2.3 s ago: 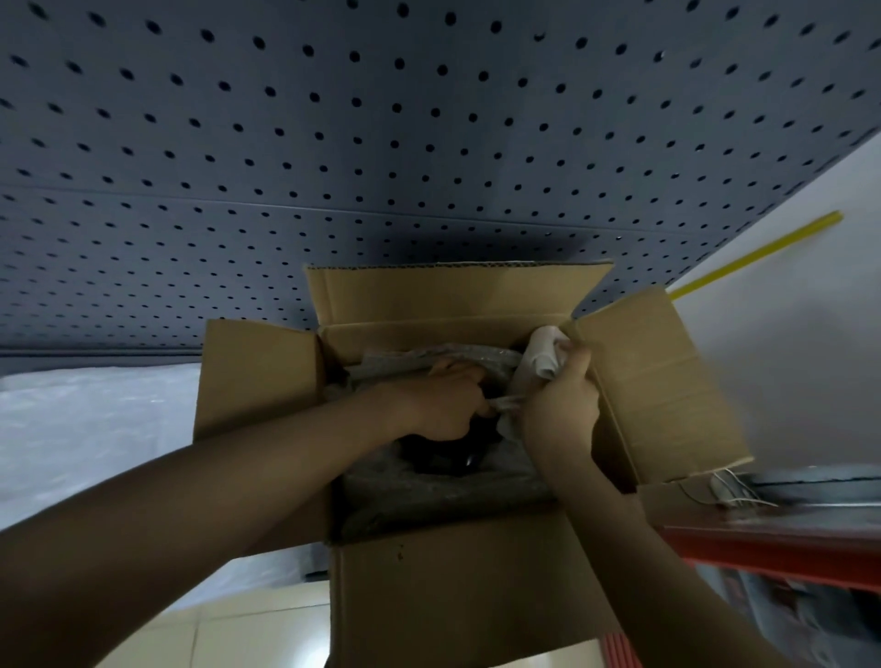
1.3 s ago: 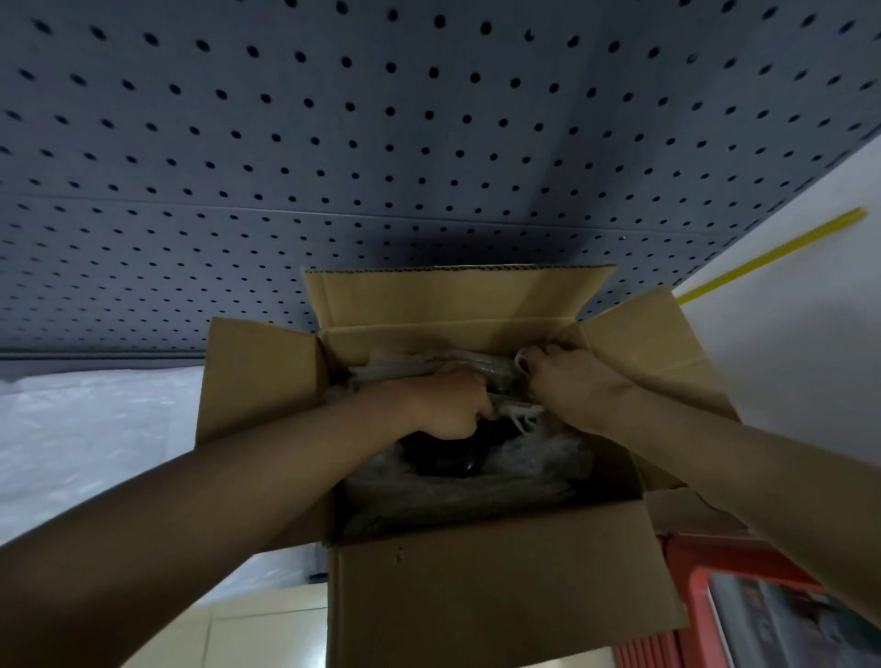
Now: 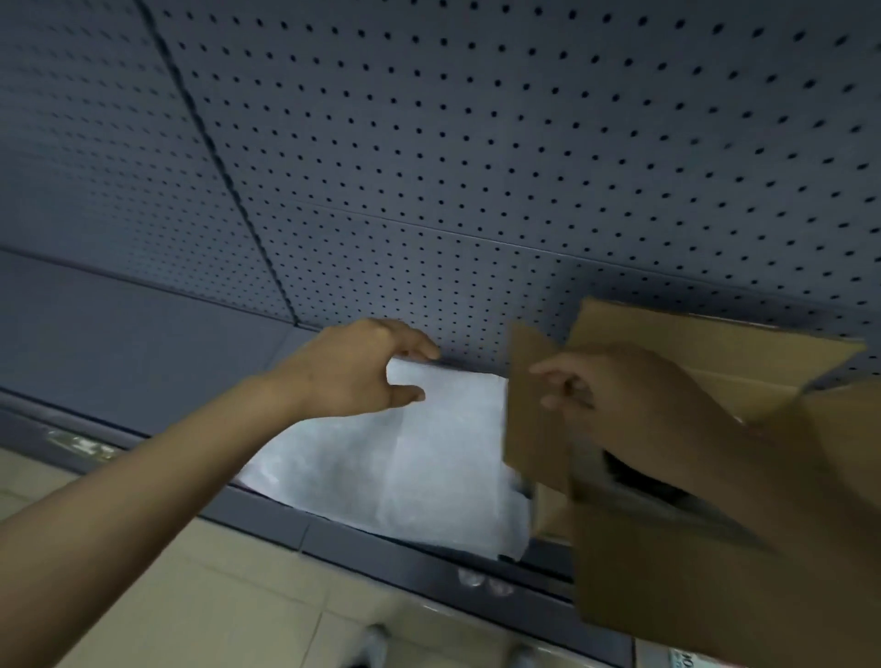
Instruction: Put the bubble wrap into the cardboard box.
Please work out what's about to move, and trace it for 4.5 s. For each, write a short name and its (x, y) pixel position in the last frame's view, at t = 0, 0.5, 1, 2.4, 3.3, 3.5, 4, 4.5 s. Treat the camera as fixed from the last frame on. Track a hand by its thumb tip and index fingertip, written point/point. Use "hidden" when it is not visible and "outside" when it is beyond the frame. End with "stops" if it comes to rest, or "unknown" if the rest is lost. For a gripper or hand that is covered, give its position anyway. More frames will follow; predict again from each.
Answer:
white bubble wrap sheet: (399, 457) (399, 457) (399, 457) (324, 477) (807, 365) outside (764, 414) (716, 450)
left hand: (425, 395)/(442, 356) (284, 414)/(306, 385) (274, 423)/(297, 395) (241, 409)/(263, 353) (664, 293)/(657, 261) (767, 275)/(770, 244) (605, 362)/(596, 344) (618, 420)/(615, 369)
right hand: (540, 393)/(523, 361) (408, 515)/(410, 530) (440, 518)/(446, 518) (360, 549)/(368, 511) outside outside outside (832, 494)/(811, 424)

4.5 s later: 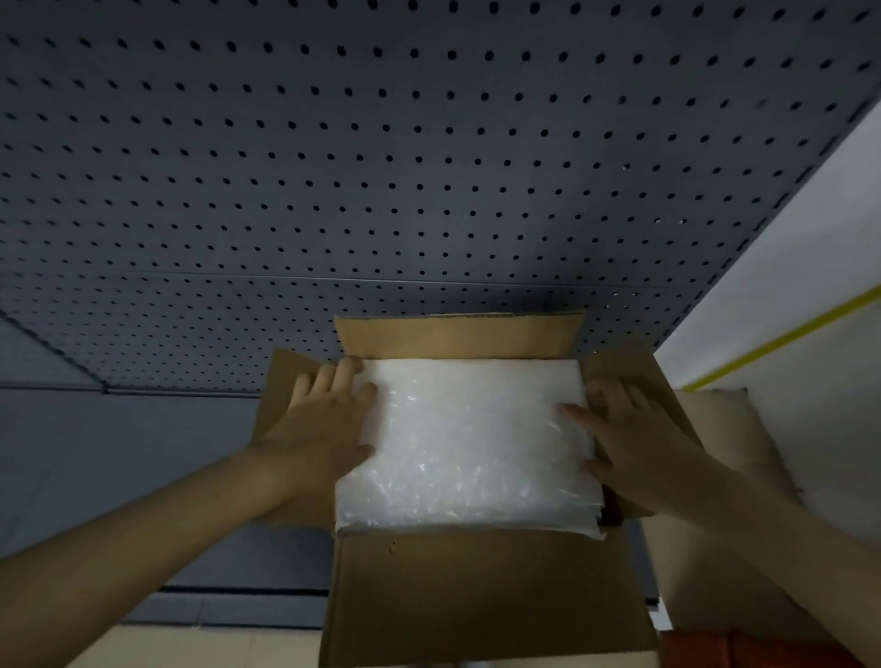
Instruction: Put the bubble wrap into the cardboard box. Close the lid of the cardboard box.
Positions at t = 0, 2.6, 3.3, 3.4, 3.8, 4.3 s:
white bubble wrap sheet: (469, 445) (467, 419) stops
brown cardboard box: (475, 537) hidden (471, 455) stops

